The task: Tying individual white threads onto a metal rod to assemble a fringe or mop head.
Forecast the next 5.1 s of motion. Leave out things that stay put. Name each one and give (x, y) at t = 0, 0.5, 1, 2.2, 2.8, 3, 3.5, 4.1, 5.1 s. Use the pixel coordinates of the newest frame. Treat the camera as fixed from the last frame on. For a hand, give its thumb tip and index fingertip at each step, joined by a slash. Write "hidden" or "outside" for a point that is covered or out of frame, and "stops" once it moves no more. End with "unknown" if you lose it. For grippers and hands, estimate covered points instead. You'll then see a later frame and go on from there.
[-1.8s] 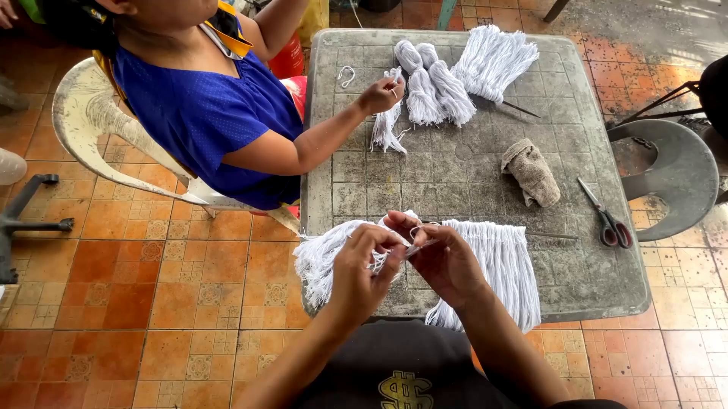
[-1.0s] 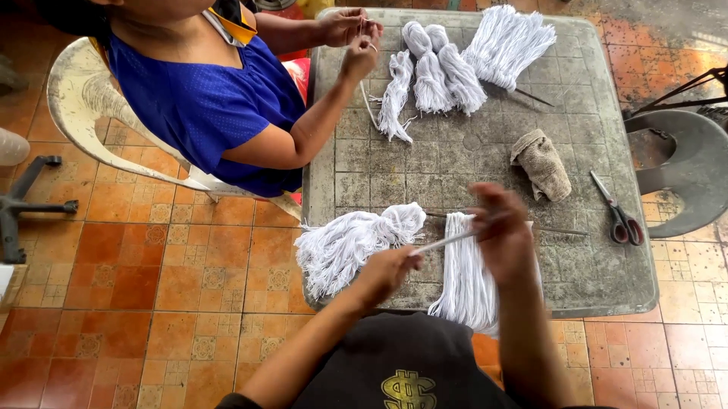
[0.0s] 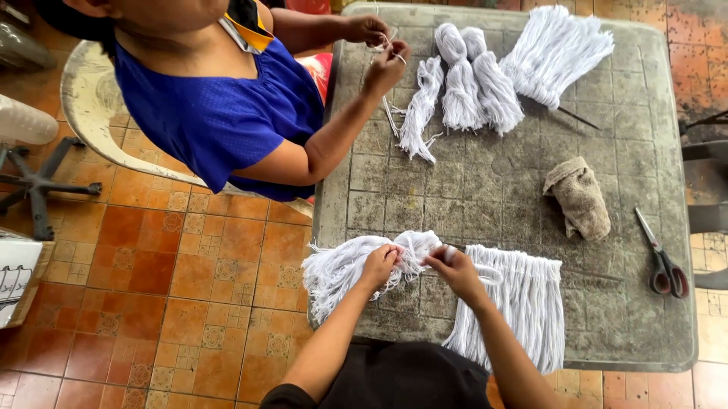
small bunch of white threads: (472, 268) (470, 315) (555, 286) (425, 306) (406, 330) (411, 325) (430, 327) (465, 323) (446, 346)
left hand: (396, 253)/(401, 254) (414, 248)/(423, 241) (360, 261)/(347, 242) (406, 318)/(402, 323) (402, 319)/(403, 324) (406, 323)/(407, 320) (391, 331)/(396, 340) (387, 355)/(387, 353) (427, 355)/(426, 356)
right hand: (421, 262)/(424, 264) (485, 339)/(482, 308) (532, 256)/(535, 258) (407, 298)/(400, 297) (407, 306)/(391, 310) (412, 304)/(399, 300) (448, 288)/(441, 292) (469, 318)/(470, 324) (442, 321)/(432, 309)

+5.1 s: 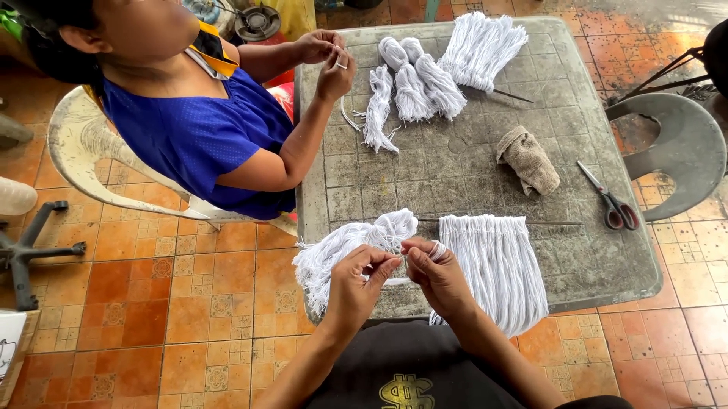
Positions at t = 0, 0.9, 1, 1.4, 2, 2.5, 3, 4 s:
small bunch of white threads: (416, 261) (409, 263) (411, 264) (409, 256) (412, 256) (410, 259) (465, 234) (477, 210)
left hand: (397, 258)/(397, 262) (390, 261)/(394, 262) (382, 260)/(385, 258) (387, 257)/(396, 249) (389, 261)/(391, 259) (387, 261)/(388, 261) (354, 270)/(359, 265) (284, 244)/(281, 251)
right hand: (413, 251)/(404, 244) (418, 237)/(401, 235) (418, 238)/(404, 239) (399, 263)/(396, 262) (396, 249)/(395, 252) (397, 248)/(395, 251) (501, 199)/(498, 200) (505, 196)/(503, 201)

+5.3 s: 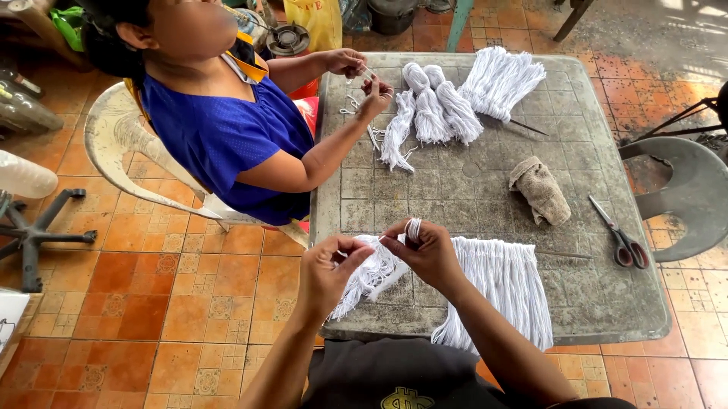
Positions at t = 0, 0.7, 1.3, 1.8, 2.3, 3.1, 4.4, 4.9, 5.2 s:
small bunch of white threads: (407, 239) (414, 263) (430, 244) (429, 254) (421, 247) (422, 254) (427, 244) (432, 251) (429, 255)
left hand: (373, 249)/(370, 251) (391, 250)/(399, 247) (410, 256)/(401, 252) (411, 250)/(416, 244) (407, 243)/(409, 245) (395, 244)/(396, 250) (398, 243)/(396, 249) (415, 253)/(412, 244) (403, 240)/(405, 246)
right hand: (384, 241)/(386, 239) (398, 254)/(403, 252) (412, 245)/(410, 243) (419, 245)/(417, 248) (419, 244)/(412, 254) (408, 257)/(404, 264) (405, 250)/(403, 254) (407, 247)/(410, 247) (426, 243)/(411, 243)

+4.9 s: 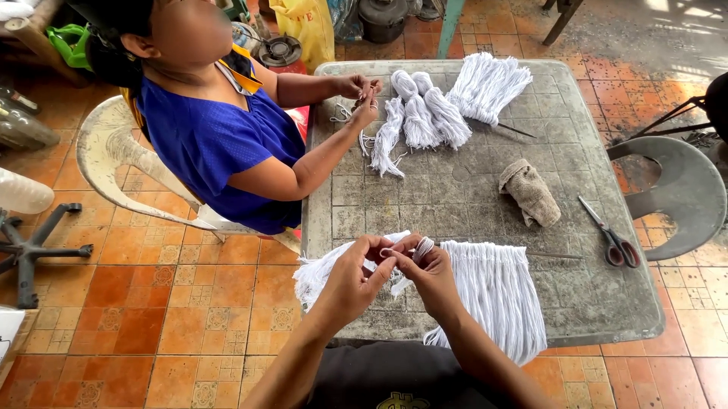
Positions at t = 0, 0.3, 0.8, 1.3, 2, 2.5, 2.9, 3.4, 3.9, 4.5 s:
small bunch of white threads: (412, 257) (409, 261) (406, 257) (406, 261) (396, 260) (418, 269) (448, 267) (443, 272) (462, 270) (429, 233)
left hand: (394, 259)/(392, 251) (382, 247)/(384, 253) (374, 245)/(378, 253) (381, 254)/(382, 260) (366, 247)/(365, 235) (392, 287)/(397, 304) (366, 280)/(363, 286) (376, 260)/(382, 255) (372, 253)/(380, 250) (405, 238)/(419, 250)
right hand: (388, 253)/(391, 254) (406, 249)/(392, 249) (393, 261)/(391, 261) (401, 255)/(386, 246) (417, 238)/(403, 253) (451, 225)/(432, 223) (458, 220)/(454, 229) (392, 255)/(396, 257) (506, 297)/(509, 298) (420, 221)/(423, 216)

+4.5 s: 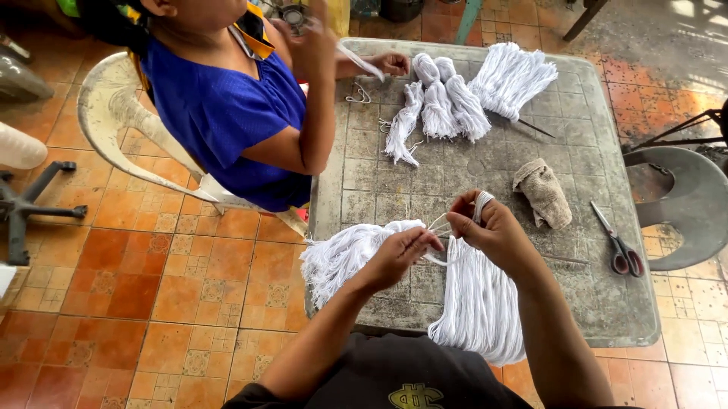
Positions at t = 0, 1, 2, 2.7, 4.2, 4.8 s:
small bunch of white threads: (457, 229) (412, 302) (446, 259) (442, 270) (441, 267) (445, 258)
left hand: (431, 232)/(443, 246) (403, 245)/(411, 257) (430, 272)/(419, 235) (434, 267)/(428, 257) (398, 261)/(397, 261) (428, 267)/(416, 256)
right hand: (449, 216)/(452, 211) (407, 306)/(408, 307) (435, 253)/(425, 252) (408, 269)/(412, 279) (452, 238)/(441, 234) (431, 261)/(423, 255)

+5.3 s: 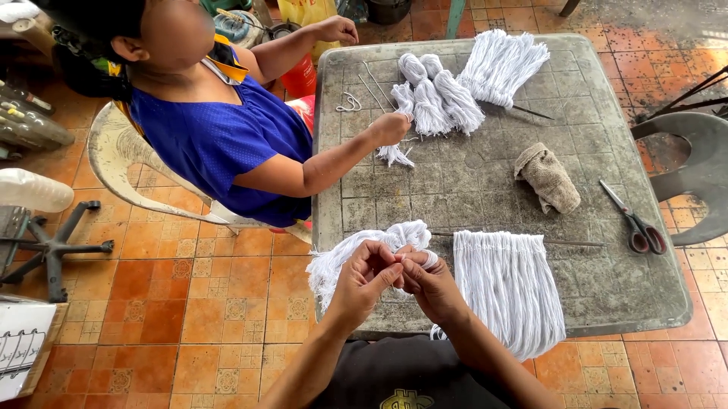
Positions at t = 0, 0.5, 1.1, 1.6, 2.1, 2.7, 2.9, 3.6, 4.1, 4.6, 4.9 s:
small bunch of white threads: (416, 266) (431, 261) (509, 233) (469, 251) (402, 240) (400, 268) (402, 265) (403, 248) (412, 249) (406, 271) (412, 255)
left hand: (399, 265)/(394, 261) (361, 258)/(361, 250) (344, 254)/(345, 255) (376, 250)/(377, 248) (377, 268)/(375, 276) (376, 264)/(381, 256) (381, 257)/(388, 244) (379, 248)/(374, 252) (388, 251)/(385, 250) (374, 245)/(379, 251) (382, 247)/(385, 254)
right hand: (402, 260)/(393, 256) (476, 216)/(464, 221) (554, 215)/(554, 216) (450, 260)/(446, 232) (381, 249)/(381, 247) (392, 268)/(398, 266) (397, 256)/(399, 253) (388, 254)/(389, 256) (404, 250)/(396, 253) (403, 251)/(400, 260) (401, 256)/(399, 257)

